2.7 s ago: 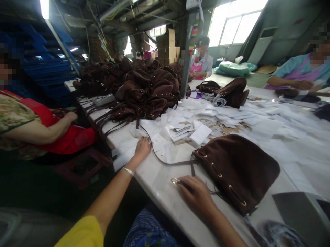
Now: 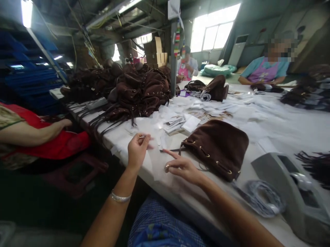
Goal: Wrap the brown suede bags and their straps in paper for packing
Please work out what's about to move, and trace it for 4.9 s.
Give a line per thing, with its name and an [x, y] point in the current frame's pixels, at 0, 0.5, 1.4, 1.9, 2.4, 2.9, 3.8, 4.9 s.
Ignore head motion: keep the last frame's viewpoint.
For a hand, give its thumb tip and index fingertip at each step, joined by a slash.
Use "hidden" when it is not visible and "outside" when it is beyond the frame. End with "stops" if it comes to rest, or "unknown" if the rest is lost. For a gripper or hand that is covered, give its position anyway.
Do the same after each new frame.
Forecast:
brown strap with metal ring: [172, 167] [171, 162] [170, 160] [168, 167] [170, 162] stops
translucent white paper sleeve: [147, 139] [146, 140] [153, 156] [152, 158] [157, 163] [154, 159] [156, 161] [160, 160]
left hand: [150, 135]/[148, 136] [152, 137]/[149, 138] [157, 154]/[156, 153] [153, 155]/[152, 153] [163, 160]/[162, 157] [156, 155]/[154, 155] [158, 157]/[156, 156] [165, 159]/[162, 155]
right hand: [170, 170]/[166, 171] [170, 165]/[167, 169] [169, 161]/[166, 162] [167, 167]/[165, 168] [169, 164]/[166, 163] [170, 162]/[168, 163] [170, 162]/[168, 162] [169, 165]/[169, 160]

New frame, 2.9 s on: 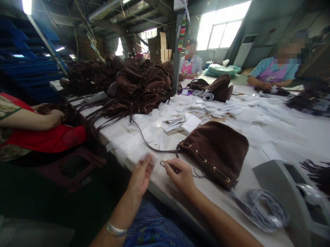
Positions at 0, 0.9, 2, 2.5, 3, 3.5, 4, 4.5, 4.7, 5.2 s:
brown strap with metal ring: [167, 163] [167, 164] [168, 164] [165, 166] [166, 166] [167, 163] [167, 163] [167, 165] [167, 165] [153, 164]
translucent white paper sleeve: [148, 160] [151, 162] [155, 161] [150, 162] [153, 162] [153, 161] [153, 161] [155, 163] [154, 164] [148, 163]
left hand: [152, 155]/[149, 155] [153, 157]/[151, 157] [160, 160]/[158, 156] [156, 161]/[154, 158] [153, 159]/[153, 157] [153, 158]/[153, 156] [154, 159]/[153, 157] [158, 161]/[158, 159] [161, 163]/[159, 159] [154, 163]/[155, 160]
right hand: [165, 165]/[163, 165] [166, 164]/[164, 164] [164, 166]/[165, 162] [163, 168]/[164, 167] [166, 167]/[162, 162] [166, 164]/[161, 159] [167, 163]/[164, 164] [166, 165]/[163, 166] [167, 167]/[165, 164] [156, 169]/[154, 151]

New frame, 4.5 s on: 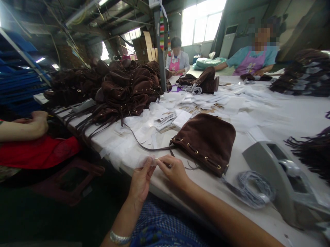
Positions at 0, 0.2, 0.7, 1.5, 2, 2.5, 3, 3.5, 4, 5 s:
brown suede drawstring bag: [206, 141] [206, 141] [206, 141] [206, 141] [206, 141] [206, 141] [206, 141] [207, 140] [207, 139] [199, 143]
brown strap with metal ring: [160, 162] [160, 162] [144, 163] [141, 156] [145, 153] [150, 152] [156, 151] [162, 149] [138, 157] [140, 165]
translucent white paper sleeve: [148, 162] [146, 164] [140, 163] [140, 155] [144, 154] [150, 153] [155, 152] [162, 150] [136, 157] [142, 163]
left hand: [151, 159]/[151, 158] [153, 161]/[152, 158] [145, 162]/[147, 159] [147, 157]/[148, 156] [155, 152]/[156, 151] [147, 156]/[150, 151] [154, 154]/[153, 154] [159, 150]/[159, 150] [166, 148]/[166, 146] [139, 167]/[139, 156]
right hand: [158, 162]/[156, 164] [159, 164]/[157, 161] [149, 168]/[144, 151] [153, 156]/[150, 149] [157, 153]/[151, 143] [158, 156]/[153, 154] [167, 149]/[158, 142] [174, 143]/[170, 141] [166, 148]/[162, 143] [156, 160]/[148, 152]

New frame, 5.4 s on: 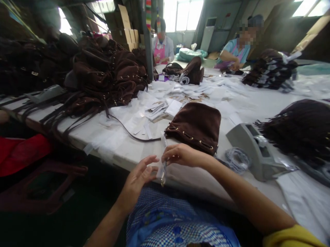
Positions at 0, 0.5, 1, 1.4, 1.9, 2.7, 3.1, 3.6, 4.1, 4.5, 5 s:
brown strap with metal ring: [163, 168] [172, 165] [171, 169] [172, 165] [173, 166] [171, 162] [173, 161] [173, 161] [170, 154] [176, 157] [172, 151]
translucent white paper sleeve: [163, 165] [170, 157] [170, 165] [171, 164] [173, 166] [171, 162] [173, 161] [173, 161] [170, 154] [176, 157] [172, 151]
left hand: [151, 167]/[155, 157] [172, 173]/[175, 167] [168, 176]/[166, 165] [164, 170]/[171, 160] [166, 170]/[173, 162] [167, 166]/[169, 156] [164, 165]/[169, 157] [165, 163]/[171, 157] [164, 159]/[167, 148] [167, 161]/[174, 155] [168, 156]/[170, 154]
right hand: [166, 164]/[161, 163] [177, 161]/[169, 157] [178, 175]/[175, 176] [176, 163]/[175, 158] [172, 159]/[174, 160] [173, 170]/[167, 162] [178, 167]/[169, 161] [178, 165]/[169, 163] [175, 154]/[166, 155] [179, 157]/[170, 158] [172, 141]/[164, 147]

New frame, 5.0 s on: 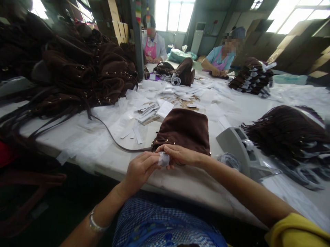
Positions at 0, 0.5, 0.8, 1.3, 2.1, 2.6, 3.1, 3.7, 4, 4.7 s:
brown strap with metal ring: [163, 159] [152, 146] [154, 145] [155, 141] [157, 142] [159, 143] [170, 145] [171, 157] [168, 160] [161, 159]
translucent white paper sleeve: [163, 159] [152, 146] [154, 145] [155, 141] [157, 142] [159, 143] [170, 145] [171, 157] [168, 160] [161, 159]
left hand: [159, 165]/[162, 162] [150, 141]/[153, 143] [153, 140]/[154, 141] [156, 146]/[150, 135] [157, 147]/[152, 139] [156, 148]/[156, 140] [166, 153]/[165, 145] [164, 165]/[164, 156] unknown
right hand: [163, 148]/[155, 155] [159, 150]/[156, 143] [159, 147]/[155, 143] [161, 144]/[159, 143] [161, 146]/[158, 143] [161, 147]/[158, 143] [172, 153]/[176, 146] [175, 166]/[177, 160] [168, 169]/[171, 163] unknown

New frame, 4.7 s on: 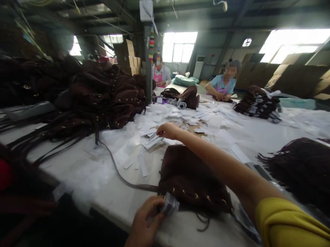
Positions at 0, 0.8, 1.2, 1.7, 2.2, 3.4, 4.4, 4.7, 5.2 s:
brown strap with metal ring: [169, 204] [168, 198] [157, 180] [162, 180] [160, 178] [164, 179] [167, 184] [170, 183] [168, 187]
translucent white paper sleeve: [169, 204] [168, 198] [157, 180] [162, 180] [160, 178] [164, 179] [167, 184] [170, 183] [168, 187]
small brown paper strip: hidden [155, 148] [158, 136] [172, 186] [170, 183] [171, 185] [158, 175] [159, 175] [176, 200]
left hand: [164, 212]/[166, 206] [162, 205]/[164, 197] [155, 185]/[156, 176] [160, 187]/[159, 174] [159, 186]/[156, 172] [161, 186]/[157, 176] [164, 189]/[163, 180] [167, 190]/[161, 180] [165, 193]/[162, 177]

